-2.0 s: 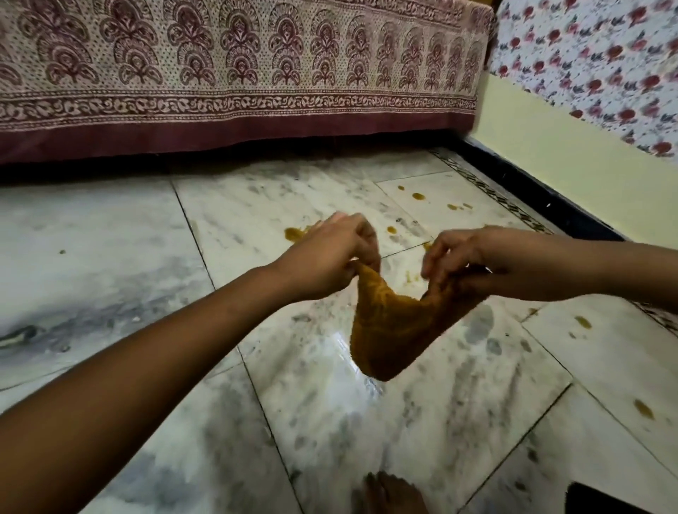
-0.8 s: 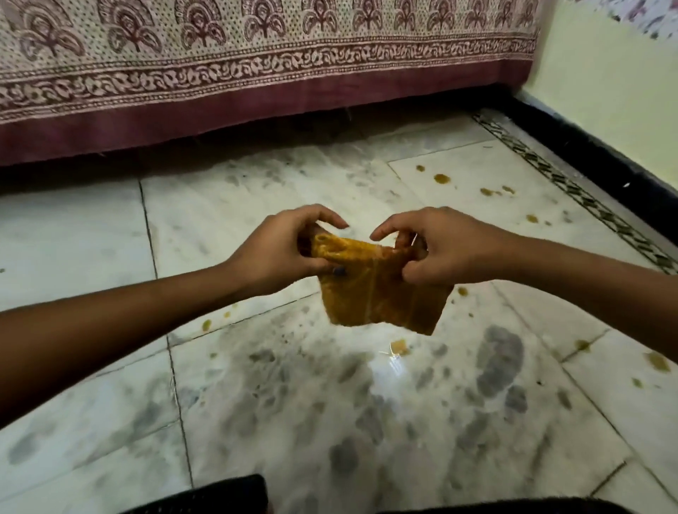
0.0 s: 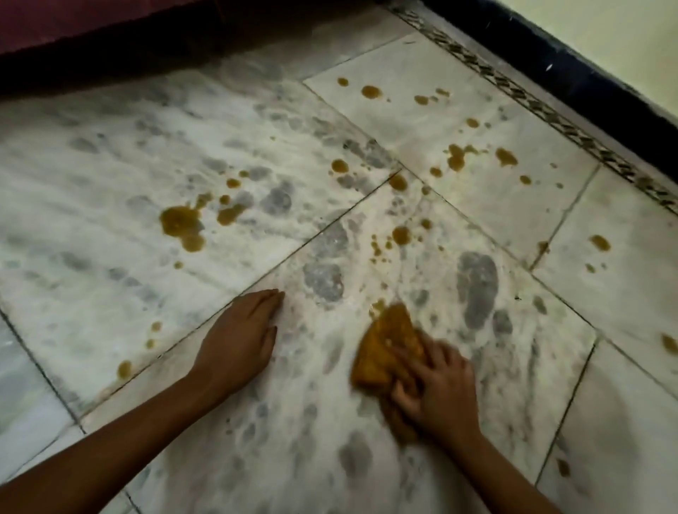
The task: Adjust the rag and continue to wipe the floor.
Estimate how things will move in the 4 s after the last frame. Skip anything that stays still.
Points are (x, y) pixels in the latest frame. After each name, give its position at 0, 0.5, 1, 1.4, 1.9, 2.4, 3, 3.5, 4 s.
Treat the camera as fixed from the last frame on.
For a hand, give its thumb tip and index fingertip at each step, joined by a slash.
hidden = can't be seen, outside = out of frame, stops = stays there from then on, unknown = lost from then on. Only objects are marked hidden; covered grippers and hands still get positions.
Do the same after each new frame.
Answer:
mustard yellow rag: (390, 356) (410, 361) (435, 373) (396, 292) (455, 241) (463, 259) (437, 259) (356, 279) (331, 236)
left hand: (272, 325)/(275, 304) (273, 319)/(280, 293) (303, 305)/(306, 283) (312, 300)/(312, 282) (311, 298)/(311, 278) (303, 290)/(303, 272) (308, 284)/(303, 266) (301, 284)/(294, 260) (267, 275)/(276, 246)
right hand: (388, 386)/(384, 342) (410, 384)/(410, 335) (428, 405)/(438, 351) (372, 317)/(399, 272) (428, 243)/(460, 221) (444, 267)/(470, 240) (425, 279)/(440, 239) (354, 309)/(354, 261) (317, 259)/(331, 220)

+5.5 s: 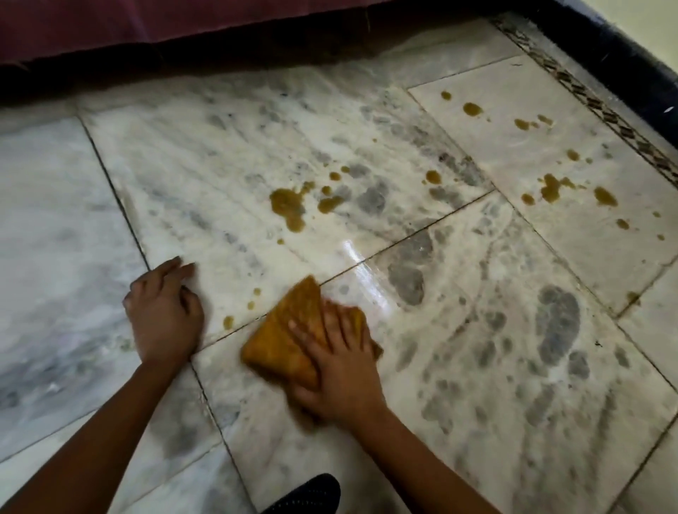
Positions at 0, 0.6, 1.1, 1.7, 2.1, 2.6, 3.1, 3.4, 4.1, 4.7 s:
mustard yellow rag: (295, 339) (242, 309) (280, 260) (306, 217) (344, 272) (229, 251) (280, 162) (246, 257) (209, 240) (269, 223)
left hand: (186, 288)/(190, 268) (149, 289)/(147, 255) (162, 282)/(147, 252) (181, 250)/(174, 219) (182, 249)/(178, 223) (158, 241)/(152, 218) (164, 245)/(159, 219) (151, 247)/(133, 217) (130, 243)/(99, 218) (196, 225)/(199, 199)
right hand: (286, 383)/(291, 317) (225, 353)/(233, 286) (251, 286)/(281, 236) (280, 237)/(309, 200) (338, 305)/(342, 256) (218, 284)/(221, 237) (256, 183)/(279, 148) (253, 296)/(241, 246) (206, 274)/(199, 227) (260, 265)/(266, 218)

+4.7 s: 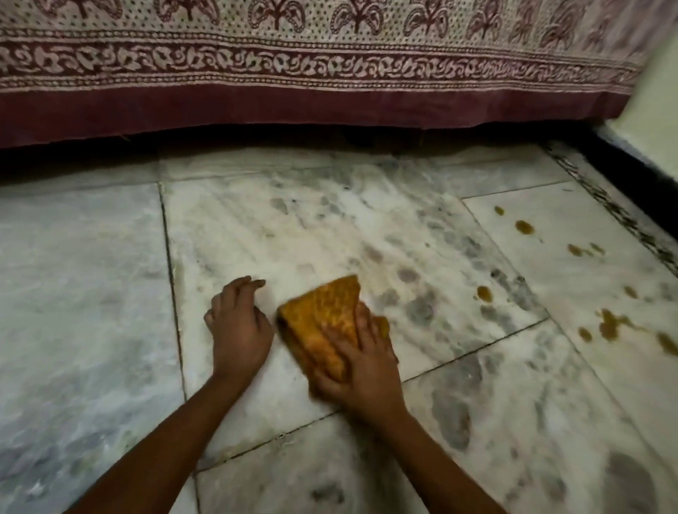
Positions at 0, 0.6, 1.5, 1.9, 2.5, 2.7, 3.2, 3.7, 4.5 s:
mustard yellow rag: (326, 324) (344, 248) (397, 283) (324, 203) (384, 244) (309, 317) (518, 376) (430, 391) (426, 330)
left hand: (254, 314)/(262, 285) (263, 274)/(267, 250) (269, 261)/(268, 241) (257, 257)/(252, 232) (251, 246)/(241, 226) (243, 249)/(236, 240) (408, 287)/(402, 267) (440, 306)/(438, 287) (391, 304)/(389, 286)
right hand: (309, 372)/(323, 317) (327, 277)/(340, 243) (399, 323)/(398, 276) (311, 232)/(325, 199) (357, 264)/(379, 237) (310, 364)/(311, 309) (547, 433)/(520, 352) (434, 450)/(415, 396) (418, 362)/(413, 336)

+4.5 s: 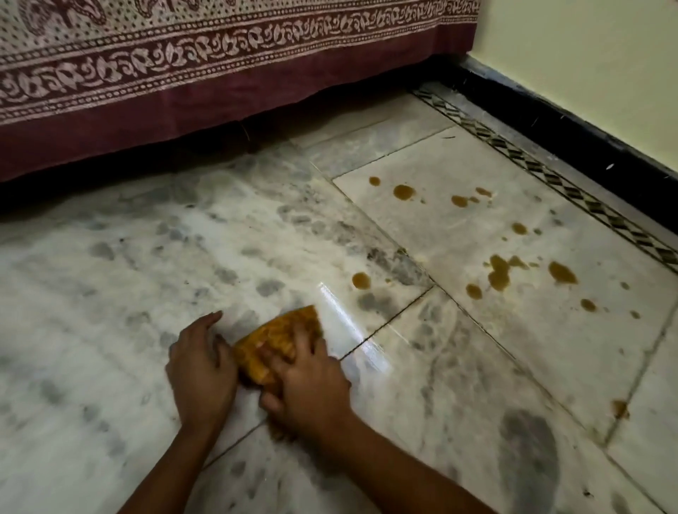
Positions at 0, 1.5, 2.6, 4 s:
mustard yellow rag: (278, 348) (231, 290) (370, 268) (440, 332)
left hand: (220, 336)/(221, 314) (208, 361)/(185, 318) (208, 356)/(185, 310) (248, 345)/(227, 318)
right hand: (265, 392)/(270, 358) (235, 323)/(225, 291) (364, 294)/(363, 259) (432, 366)/(434, 317)

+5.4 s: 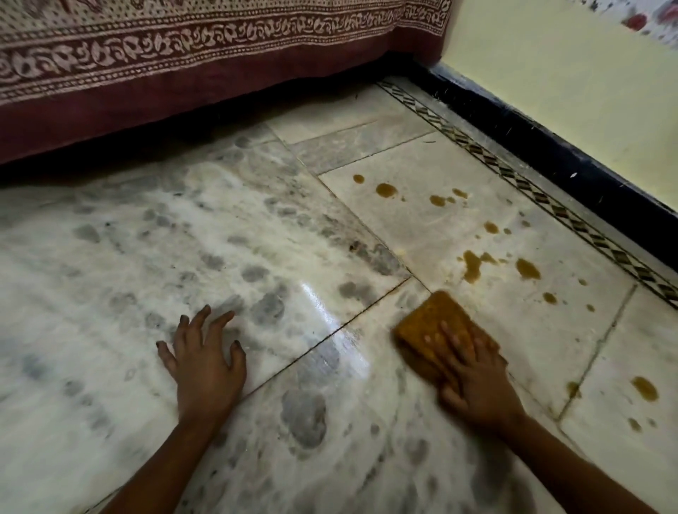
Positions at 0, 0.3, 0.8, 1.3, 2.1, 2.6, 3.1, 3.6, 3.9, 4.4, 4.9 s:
mustard yellow rag: (441, 337) (367, 276) (423, 279) (302, 344) (336, 295) (205, 271) (360, 243) (456, 326) (384, 273) (470, 307) (419, 371)
left hand: (239, 342)/(230, 317) (231, 356)/(220, 322) (213, 347)/(188, 322) (202, 341)/(179, 320) (192, 348)/(176, 316) (182, 349)/(164, 320) (203, 356)/(189, 329) (262, 343)/(253, 312) (283, 344)/(275, 310) (282, 355)/(275, 320) (281, 341)/(269, 311)
right hand: (434, 383)/(425, 331) (335, 299)/(346, 263) (397, 296)/(407, 261) (313, 407)/(285, 359) (341, 345)/(317, 302) (196, 320)/(182, 281) (324, 258)/(338, 229) (439, 366)/(441, 320) (352, 301)/(361, 266) (435, 319)/(449, 285) (415, 439)/(396, 374)

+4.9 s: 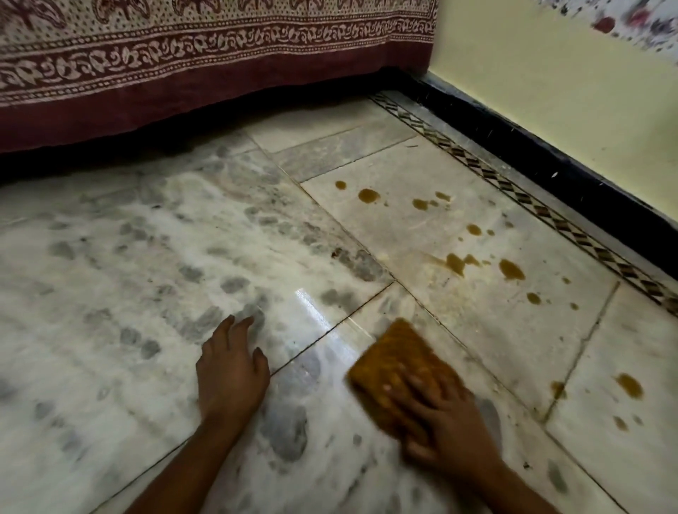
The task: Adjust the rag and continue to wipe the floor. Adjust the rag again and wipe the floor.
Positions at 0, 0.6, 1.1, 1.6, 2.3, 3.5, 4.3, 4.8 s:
mustard yellow rag: (400, 379) (286, 315) (365, 261) (265, 371) (73, 368) hidden hidden hidden
left hand: (258, 357)/(248, 326) (226, 362)/(221, 337) (224, 366)/(221, 339) (172, 358)/(178, 313) (64, 370)/(85, 356) unknown
right hand: (398, 450)/(378, 384) (275, 371)/(268, 332) (333, 274)/(341, 257) (271, 392)/(257, 376) outside unknown

